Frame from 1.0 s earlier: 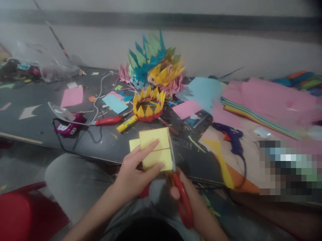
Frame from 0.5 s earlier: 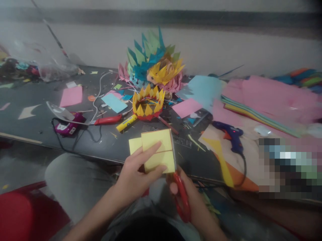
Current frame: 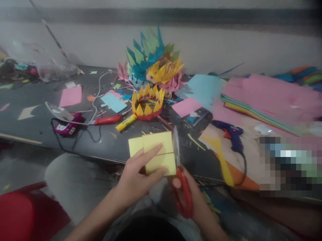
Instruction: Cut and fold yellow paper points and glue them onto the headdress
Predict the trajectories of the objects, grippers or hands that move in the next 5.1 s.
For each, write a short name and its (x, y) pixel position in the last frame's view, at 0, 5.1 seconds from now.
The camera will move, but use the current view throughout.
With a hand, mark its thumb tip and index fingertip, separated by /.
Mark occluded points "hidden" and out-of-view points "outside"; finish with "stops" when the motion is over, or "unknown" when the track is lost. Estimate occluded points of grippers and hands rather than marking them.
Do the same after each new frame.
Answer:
small yellow paper rectangle: (158, 144) (154, 149)
left hand: (164, 168)/(161, 145) (156, 156)/(158, 151)

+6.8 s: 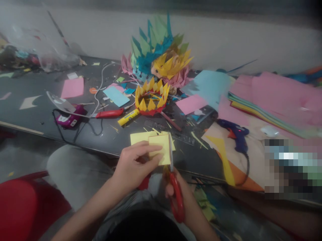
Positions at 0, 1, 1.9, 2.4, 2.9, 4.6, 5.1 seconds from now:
red and yellow handled scissors: (174, 179) (200, 149) (205, 151) stops
small yellow paper piece: (160, 151) (126, 131) (130, 139) stops
small yellow paper rectangle: (159, 149) (125, 130) (122, 135) stops
larger yellow paper sheet: (140, 138) (140, 138) (155, 167) (195, 230) hidden hidden hidden
yellow paper offcut: (172, 142) (172, 142) (174, 167) hidden hidden hidden hidden
left hand: (159, 156)/(163, 150) (130, 138)/(130, 134) (148, 165)/(151, 144) (140, 158)/(141, 143) (163, 180)/(170, 176) unknown
right hand: (172, 166)/(164, 182) (202, 153)/(209, 147) (173, 172)/(158, 162) (209, 220)/(195, 206) (234, 225)/(225, 217) (195, 204)/(194, 205) (185, 191)/(185, 183)

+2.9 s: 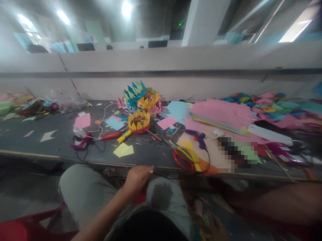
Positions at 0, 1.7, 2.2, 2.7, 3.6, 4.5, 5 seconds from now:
small yellow paper piece: (126, 151) (126, 151) (126, 151) (126, 151) (143, 149) (147, 149) (147, 150)
right hand: (211, 207)/(208, 205) (187, 206)/(188, 209) (175, 190)/(174, 185) (158, 177)/(154, 174) (147, 146)/(146, 147) (155, 147)/(150, 149) (154, 148)/(150, 149)

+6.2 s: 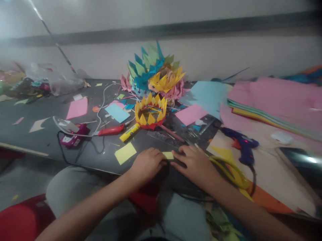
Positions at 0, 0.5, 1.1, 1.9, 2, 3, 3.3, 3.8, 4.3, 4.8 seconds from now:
small yellow paper piece: (168, 155) (169, 155) (165, 166) (166, 169) stops
left hand: (165, 163)/(165, 159) (164, 157)/(166, 157) (158, 162)/(156, 154) (159, 166)/(161, 164) (158, 168)/(161, 164) (157, 169)/(159, 168) (158, 169)/(160, 165) (157, 176)/(159, 167) (156, 184)/(157, 170) (160, 162)/(165, 158)
right hand: (173, 162)/(172, 153) (170, 159)/(169, 162) (166, 158)/(166, 162) (170, 166)/(163, 163) (169, 167)/(163, 163) (169, 166)/(161, 163) (168, 166)/(162, 163) (171, 170)/(168, 170) (165, 166)/(162, 161) (168, 165)/(167, 159)

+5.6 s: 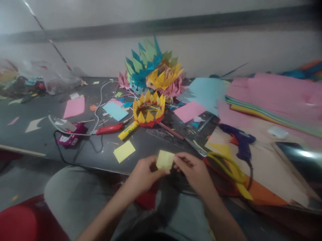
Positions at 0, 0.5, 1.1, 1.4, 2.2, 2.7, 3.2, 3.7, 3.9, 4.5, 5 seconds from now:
small yellow paper piece: (165, 161) (163, 165) (164, 166) (164, 166) (164, 168) (163, 167) (166, 164) (165, 165) stops
left hand: (167, 168)/(163, 167) (157, 157)/(155, 160) (158, 164)/(161, 162) (157, 166)/(160, 163) (156, 175)/(163, 165) (156, 170)/(163, 158) (157, 158)/(162, 158) (160, 161)/(160, 161) (160, 159)/(160, 161) (157, 161)/(160, 162) (156, 161)/(159, 162)
right hand: (174, 158)/(172, 161) (167, 159)/(166, 161) (168, 163)/(162, 160) (168, 163)/(162, 161) (169, 169)/(165, 166) (166, 168)/(164, 161) (170, 159)/(167, 155) (169, 162)/(165, 154) (169, 161)/(166, 157) (166, 162)/(162, 161) (168, 165)/(163, 162)

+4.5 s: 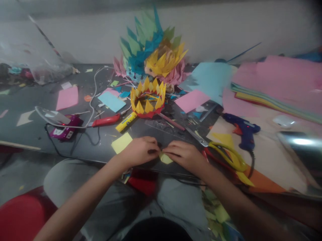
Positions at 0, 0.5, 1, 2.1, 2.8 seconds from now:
left hand: (157, 153)/(160, 153) (157, 152)/(159, 153) (155, 156)/(157, 154) (154, 157)/(155, 154) (161, 161)/(160, 156)
right hand: (166, 153)/(163, 153) (169, 156)/(164, 154) (168, 156)/(163, 154) (168, 156)/(164, 154) (176, 165)/(171, 152)

